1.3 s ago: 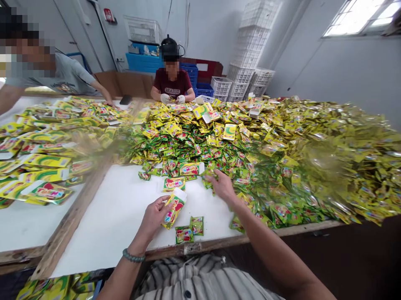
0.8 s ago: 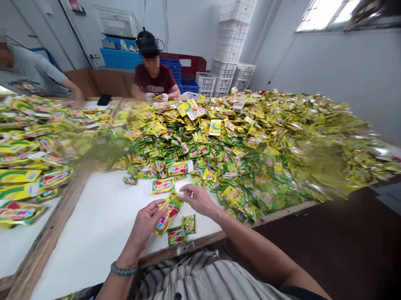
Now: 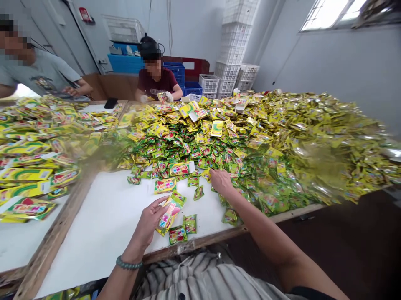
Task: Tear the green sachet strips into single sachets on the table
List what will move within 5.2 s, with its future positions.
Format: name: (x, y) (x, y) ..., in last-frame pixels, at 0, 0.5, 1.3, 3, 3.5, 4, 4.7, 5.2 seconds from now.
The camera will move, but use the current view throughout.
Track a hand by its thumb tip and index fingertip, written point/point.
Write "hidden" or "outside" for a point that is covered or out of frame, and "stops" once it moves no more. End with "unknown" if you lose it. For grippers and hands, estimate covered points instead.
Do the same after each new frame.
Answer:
yellow printed pouch with white flap: (169, 215) (166, 216) (166, 219) (164, 224) hidden hidden hidden hidden
green sachet with red print: (177, 235) (177, 235) (177, 235) (177, 235) (177, 235) (177, 235) (180, 204) (177, 209)
small yellow sachet: (206, 174) (197, 177) (178, 201) hidden hidden hidden hidden hidden
left hand: (172, 204)/(169, 196) (168, 206)/(165, 198) (165, 209)/(165, 199) (167, 218)/(170, 212) unknown
right hand: (213, 176)/(210, 175) (203, 178)/(199, 173) (179, 198)/(178, 201) (167, 206)/(170, 198) (176, 211)/(176, 216) (182, 221)/(181, 219) (177, 202)/(179, 203) (177, 208)/(181, 200)

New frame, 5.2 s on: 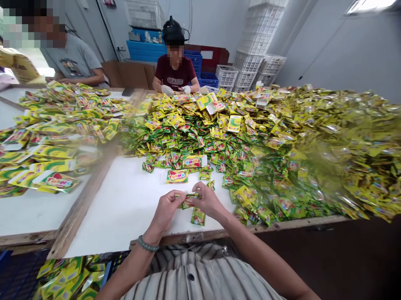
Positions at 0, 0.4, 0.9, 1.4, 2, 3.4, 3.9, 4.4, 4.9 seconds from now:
yellow printed pouch with white flap: (177, 176) (177, 176) (173, 179) (178, 196) (176, 204) hidden hidden hidden hidden
yellow printed pouch with white flap: (194, 162) (194, 162) (194, 162) (195, 165) (196, 167) (194, 166) (182, 197) (185, 206) (181, 212)
green sachet with red print: (189, 200) (185, 191) (183, 186) (191, 175) (185, 184) hidden hidden hidden hidden
small yellow sachet: (180, 197) (177, 193) (178, 193) (173, 186) hidden hidden hidden hidden hidden
small yellow sachet: hidden hidden hidden hidden hidden hidden (240, 194) (202, 187) (196, 194)
left hand: (186, 193)/(187, 194) (183, 188)/(180, 186) (172, 182)/(170, 182) (179, 190)/(177, 184) (180, 194)/(179, 190) (155, 161)/(144, 147) (186, 192)/(181, 188) (188, 198)/(186, 193) (186, 202)/(185, 196)
right hand: (188, 199)/(193, 192) (181, 187)/(182, 189) (177, 186)/(182, 187) (192, 173)/(191, 172) (182, 185)/(181, 182) (201, 172)/(198, 165) (234, 197)/(239, 187) (209, 186)/(207, 185) (203, 192)/(199, 192)

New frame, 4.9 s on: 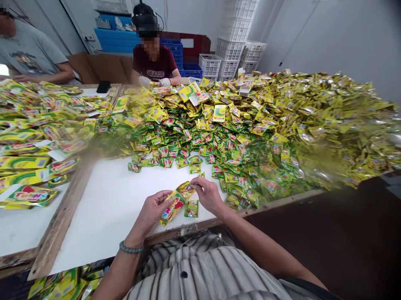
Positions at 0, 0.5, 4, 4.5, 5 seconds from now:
right hand: (193, 186)/(190, 187) (189, 191)/(192, 192) (207, 98)/(207, 92) (210, 93)/(208, 87) (175, 106)/(172, 102)

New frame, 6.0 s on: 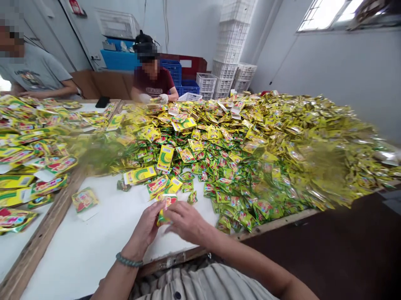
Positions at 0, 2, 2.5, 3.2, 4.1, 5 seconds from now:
yellow printed pouch with white flap: (166, 209) (145, 211) stops
green sachet with red print: hidden (180, 211) (175, 206) (172, 227) (161, 217) (160, 225)
small yellow sachet: hidden hidden hidden (183, 202) (175, 215) (172, 221)
left hand: (166, 199)/(168, 200) (182, 206)/(181, 207) (178, 205)/(169, 199) (175, 227)/(174, 223) (168, 214)/(165, 212) (171, 225)/(163, 215)
right hand: (173, 218)/(167, 208) (255, 143)/(257, 136) (186, 184)/(187, 179) (174, 218)/(179, 218) (181, 206)/(173, 207) (172, 210)/(172, 212)

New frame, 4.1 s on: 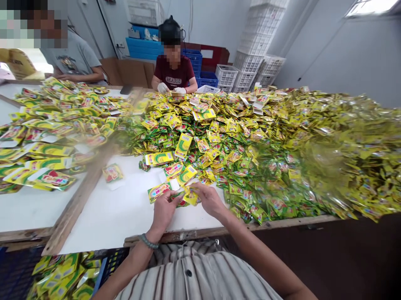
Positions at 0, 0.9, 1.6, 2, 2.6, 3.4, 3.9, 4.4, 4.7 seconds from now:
yellow printed pouch with white flap: (159, 193) (159, 193) (166, 201) (174, 209) (174, 209) (174, 206) (151, 202) hidden hidden
yellow printed pouch with white flap: (186, 175) (186, 175) (186, 175) (186, 175) (186, 175) (186, 175) (186, 175) (182, 166) (169, 197)
yellow printed pouch with white flap: (173, 170) (173, 170) (173, 170) (173, 170) (173, 170) (173, 170) (173, 170) (165, 162) (165, 180)
small yellow sachet: (190, 197) (189, 201) (195, 186) (187, 185) (188, 189) (181, 195) hidden hidden hidden
left hand: (184, 195)/(180, 194) (188, 204)/(180, 195) (170, 196)/(164, 194) (178, 204)/(168, 202) (180, 211)/(175, 205) (178, 203)/(175, 192) (152, 190)/(151, 184) (167, 188)/(163, 184) (175, 193)/(171, 185)
right hand: (196, 190)/(189, 190) (189, 192)/(187, 194) (191, 186)/(194, 188) (185, 188)/(185, 185) (184, 194)/(184, 191) (184, 192)/(182, 191) (173, 197)/(172, 186) (188, 177)/(185, 174) (187, 194)/(185, 190)

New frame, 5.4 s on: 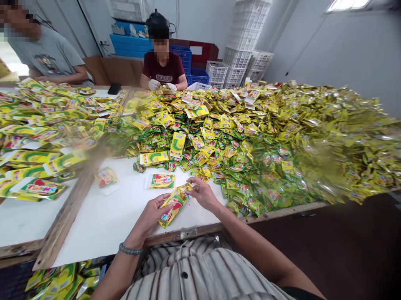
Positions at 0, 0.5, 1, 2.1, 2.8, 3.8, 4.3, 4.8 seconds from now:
yellow printed pouch with white flap: (170, 209) (172, 209) (169, 212) (161, 207) (164, 210) (166, 213) (166, 214) hidden
green sachet: hidden hidden hidden (172, 184) (171, 195) (171, 200) hidden hidden
left hand: (175, 202)/(174, 193) (176, 200)/(175, 192) (173, 202)/(173, 192) (164, 198)/(162, 188) (169, 202)/(167, 189) (170, 204)/(169, 191) (172, 206)/(173, 199) unknown
right hand: (185, 192)/(186, 183) (186, 186)/(189, 182) (179, 198)/(187, 197) (176, 184)/(174, 174) (176, 194)/(174, 194) (174, 199)/(174, 201) (170, 202)/(170, 194) (206, 185)/(198, 178)

